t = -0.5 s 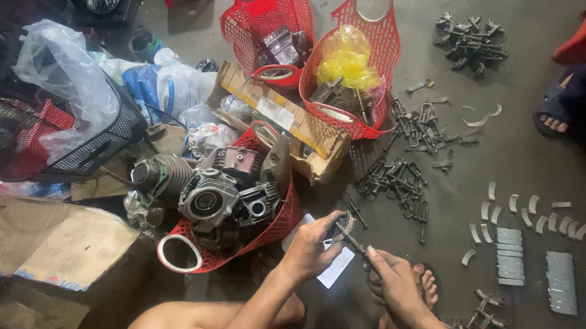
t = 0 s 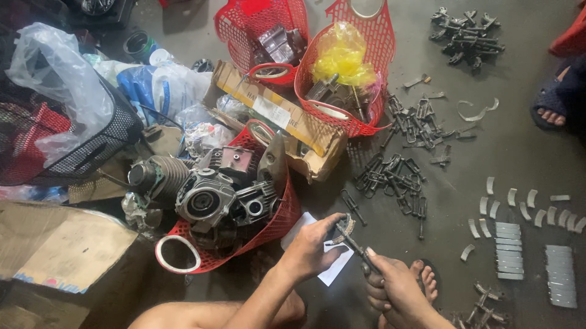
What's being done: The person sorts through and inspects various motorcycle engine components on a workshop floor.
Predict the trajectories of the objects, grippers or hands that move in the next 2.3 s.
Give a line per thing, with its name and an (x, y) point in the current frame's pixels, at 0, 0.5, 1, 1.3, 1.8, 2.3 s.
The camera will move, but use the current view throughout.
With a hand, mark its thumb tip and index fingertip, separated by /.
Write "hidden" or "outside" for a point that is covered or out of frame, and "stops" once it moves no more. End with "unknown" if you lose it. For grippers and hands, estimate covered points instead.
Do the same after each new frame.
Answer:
left hand: (340, 247)/(344, 215) (343, 244)/(342, 215) (340, 245)/(340, 216) (342, 248)/(341, 218) (338, 249)/(339, 212) (331, 245)/(339, 232)
right hand: (374, 251)/(371, 268) (371, 256)/(369, 261) (366, 258)/(367, 252) (366, 258)/(367, 257) (379, 250)/(375, 266) (389, 258)/(387, 279)

